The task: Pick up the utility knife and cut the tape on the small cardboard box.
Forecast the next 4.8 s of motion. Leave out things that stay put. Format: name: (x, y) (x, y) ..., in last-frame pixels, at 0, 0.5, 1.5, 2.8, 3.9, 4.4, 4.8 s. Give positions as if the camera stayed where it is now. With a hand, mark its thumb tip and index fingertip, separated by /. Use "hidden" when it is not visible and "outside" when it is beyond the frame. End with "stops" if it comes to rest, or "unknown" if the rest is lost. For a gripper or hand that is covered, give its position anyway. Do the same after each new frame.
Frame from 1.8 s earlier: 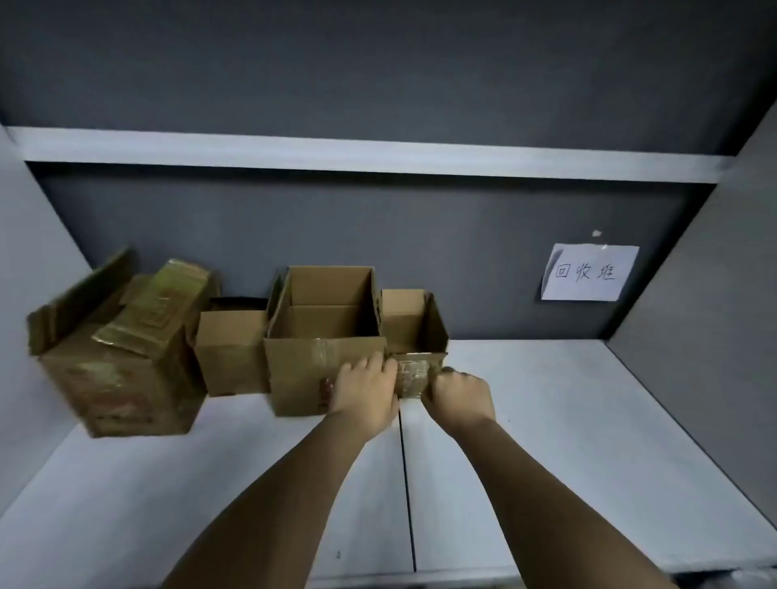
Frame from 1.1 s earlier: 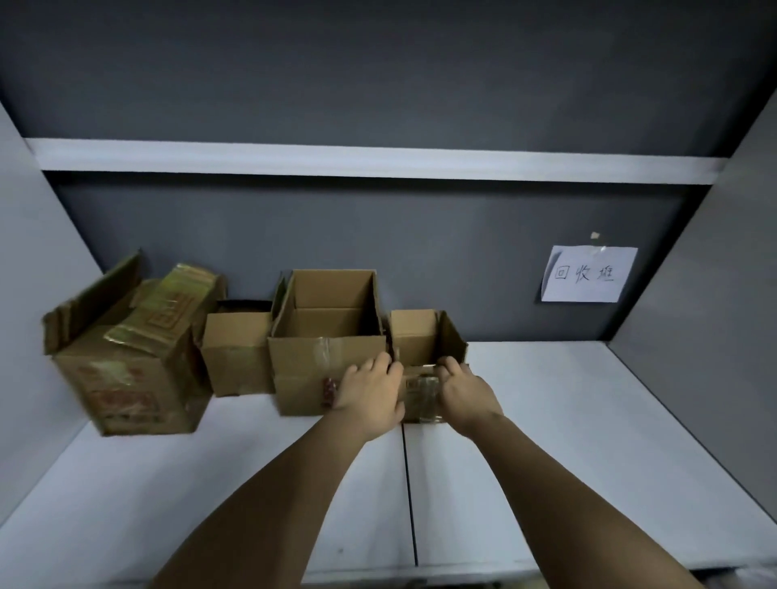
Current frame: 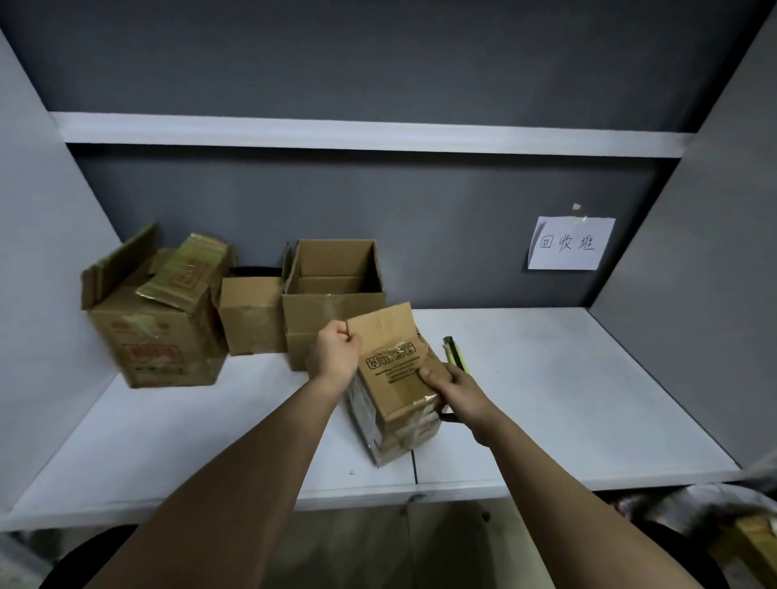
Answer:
small cardboard box with red tape mark and shipping label: (392, 385) (371, 383) (376, 375) (381, 357) (369, 360) stops
yellow-green and black utility knife: (454, 356) (454, 356) (454, 356) (454, 363) (403, 413) (398, 413) (407, 414)
left hand: (355, 334)/(355, 333) (381, 385)/(370, 355) (376, 378)/(371, 342) (378, 372)/(373, 345) (387, 382)/(414, 383) (382, 380)/(411, 386) (392, 384)/(421, 385)
right hand: (422, 370)/(424, 368) (390, 355)/(398, 365) (403, 379)/(424, 348) (459, 378)/(469, 373) (405, 428)/(382, 425) (397, 435)/(376, 424) (406, 414)/(391, 432)

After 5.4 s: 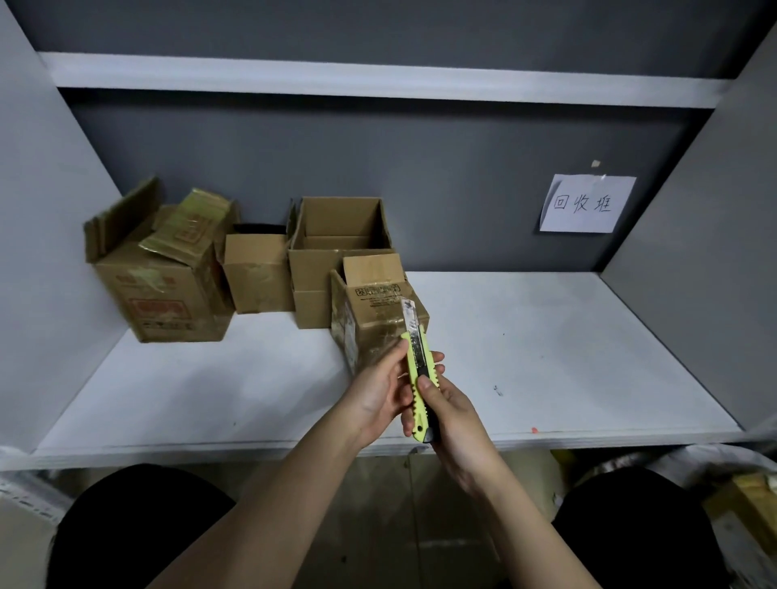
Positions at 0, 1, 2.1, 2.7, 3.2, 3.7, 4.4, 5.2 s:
yellow-green and black utility knife: (421, 379) (429, 391) (405, 358) (403, 361) (403, 362) stops
left hand: (410, 337)/(443, 352) (385, 322)/(386, 296) (387, 318)/(386, 317) stops
right hand: (418, 375)/(402, 383) (423, 389)/(428, 377) (407, 379)/(414, 335) (403, 381)/(410, 337) (403, 385)/(411, 341) (403, 384)/(411, 344) (402, 387)/(410, 349) (396, 392)/(406, 359)

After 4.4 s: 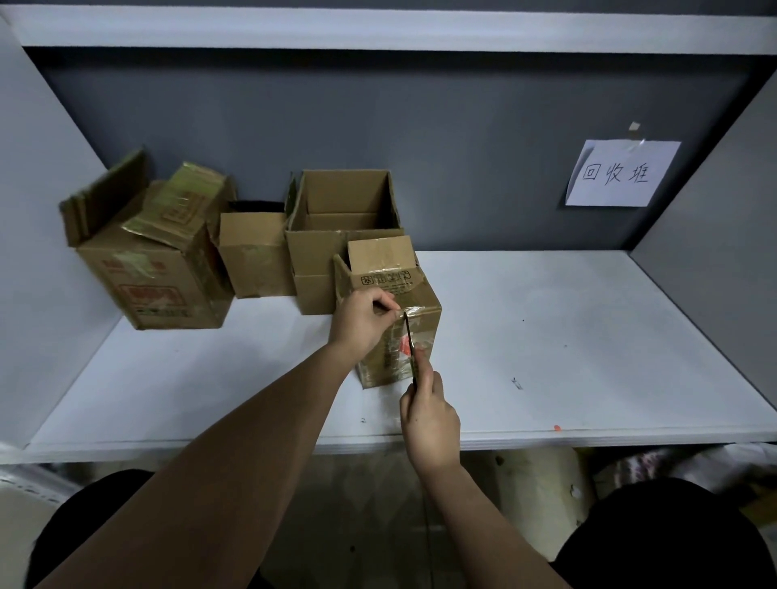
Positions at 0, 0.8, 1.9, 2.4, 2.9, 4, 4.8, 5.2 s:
small cardboard box with red tape mark and shipping label: (393, 315) (394, 313) (395, 311) (407, 326) (412, 329) (411, 328) (414, 326) (421, 323)
yellow-green and black utility knife: (413, 358) (411, 362) (439, 377) (452, 322) (439, 316) (428, 305) (471, 321) (493, 298)
left hand: (397, 311)/(397, 309) (397, 312)/(396, 310) (396, 314)/(392, 296) (371, 325)/(372, 317) (369, 322)/(377, 316) (375, 317)/(373, 313) (376, 315)/(375, 313) (402, 335)/(401, 311)
right hand: (413, 385)/(421, 343) (406, 390)/(417, 353) (429, 397)/(442, 357) (458, 337)/(449, 303) (449, 312)/(436, 309) (440, 299)/(420, 295) (479, 316)/(455, 312) (501, 299)/(489, 286)

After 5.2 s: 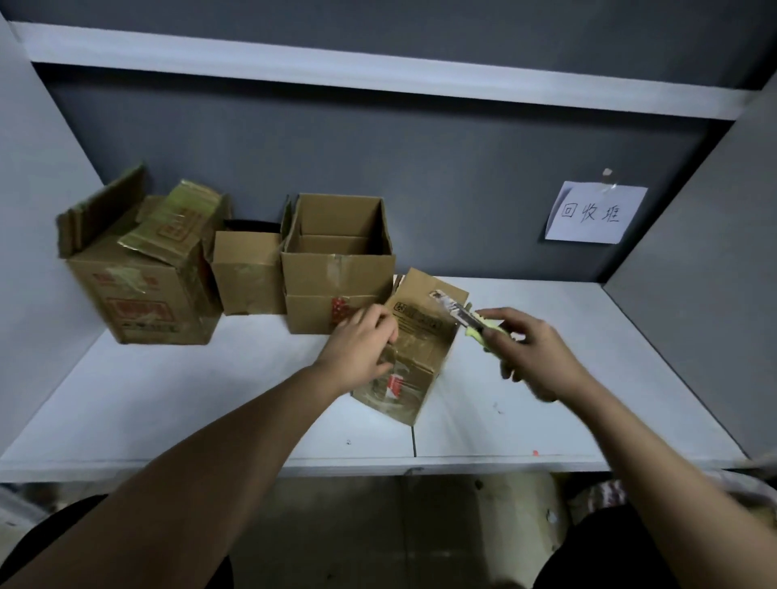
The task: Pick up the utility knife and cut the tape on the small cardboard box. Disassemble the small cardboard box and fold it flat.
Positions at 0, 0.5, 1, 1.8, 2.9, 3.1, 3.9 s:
small cardboard box with red tape mark and shipping label: (410, 347) (426, 352) (388, 370) (379, 382) (376, 364) (376, 363) (379, 369)
yellow-green and black utility knife: (478, 327) (520, 353) (478, 364) (460, 389) (462, 372) (460, 374) (465, 396)
left hand: (391, 358)/(392, 336) (399, 320)/(380, 311) (350, 325)/(335, 336) (420, 407)/(415, 312) (402, 403)/(397, 302) (401, 404)/(394, 301) (408, 402)/(398, 302)
right hand: (487, 328)/(475, 315) (501, 338)/(508, 340) (457, 344)/(466, 350) (455, 363)/(447, 376) (466, 371)/(455, 350) (462, 374)/(450, 354) (469, 389)/(454, 367)

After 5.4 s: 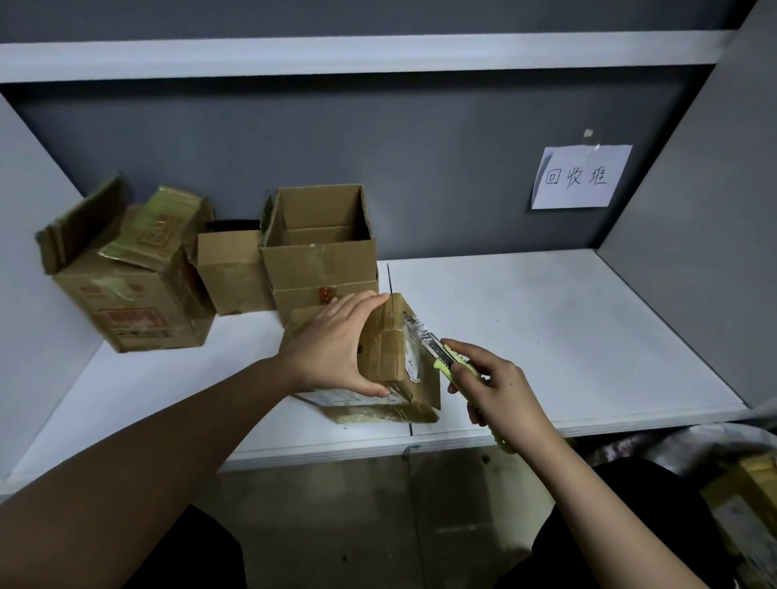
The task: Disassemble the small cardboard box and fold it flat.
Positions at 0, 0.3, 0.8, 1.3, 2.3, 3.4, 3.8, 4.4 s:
small cardboard box with red tape mark and shipping label: (368, 358) (356, 353) (369, 385) (369, 376) (369, 379) (372, 381) stops
yellow-green and black utility knife: (452, 366) (444, 383) (467, 360) (386, 319) (350, 321) (371, 331) (383, 338) (382, 328)
left hand: (393, 392)/(387, 291) (381, 376)/(375, 278) (395, 414)/(423, 328) (353, 396)/(345, 341) (350, 391)/(345, 346) (348, 394)/(347, 351) stops
right hand: (456, 362)/(440, 339) (448, 380)/(432, 357) (460, 357)/(457, 333) (389, 327)/(383, 298) (349, 313)/(321, 298) (378, 322)/(347, 307) (398, 323)/(365, 311) (388, 324)/(360, 305)

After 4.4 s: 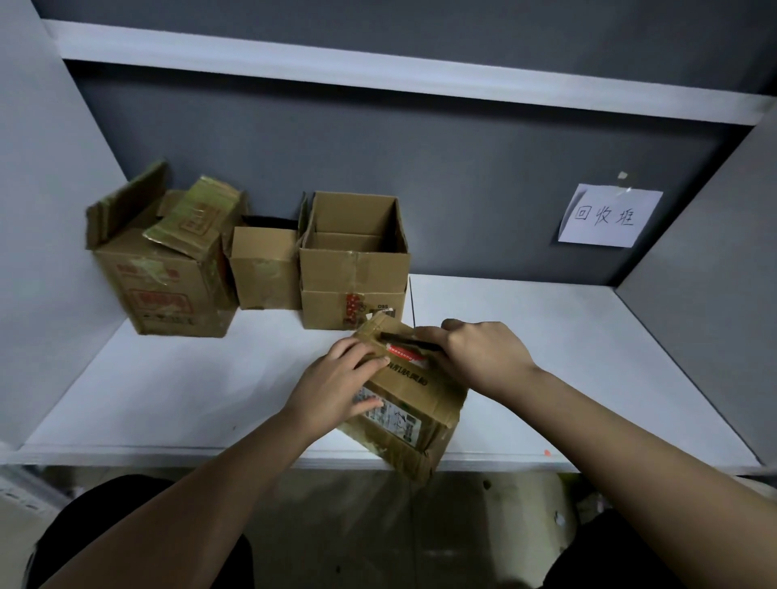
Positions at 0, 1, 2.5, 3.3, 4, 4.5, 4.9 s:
yellow-green and black utility knife: (422, 344) (436, 358) (447, 358) (491, 372) (519, 384) (461, 326) (438, 326)
left hand: (376, 406)/(380, 362) (388, 406)/(391, 366) (381, 399)/(387, 360) (382, 399)/(389, 361) (381, 396)/(388, 359) (411, 417)/(423, 370) (415, 409)/(424, 369)
right hand: (429, 340)/(402, 318) (460, 341)/(416, 323) (454, 350)/(419, 331) (515, 355)/(475, 353) (535, 372)/(510, 366) (441, 348)/(467, 335) (418, 354)/(449, 333)

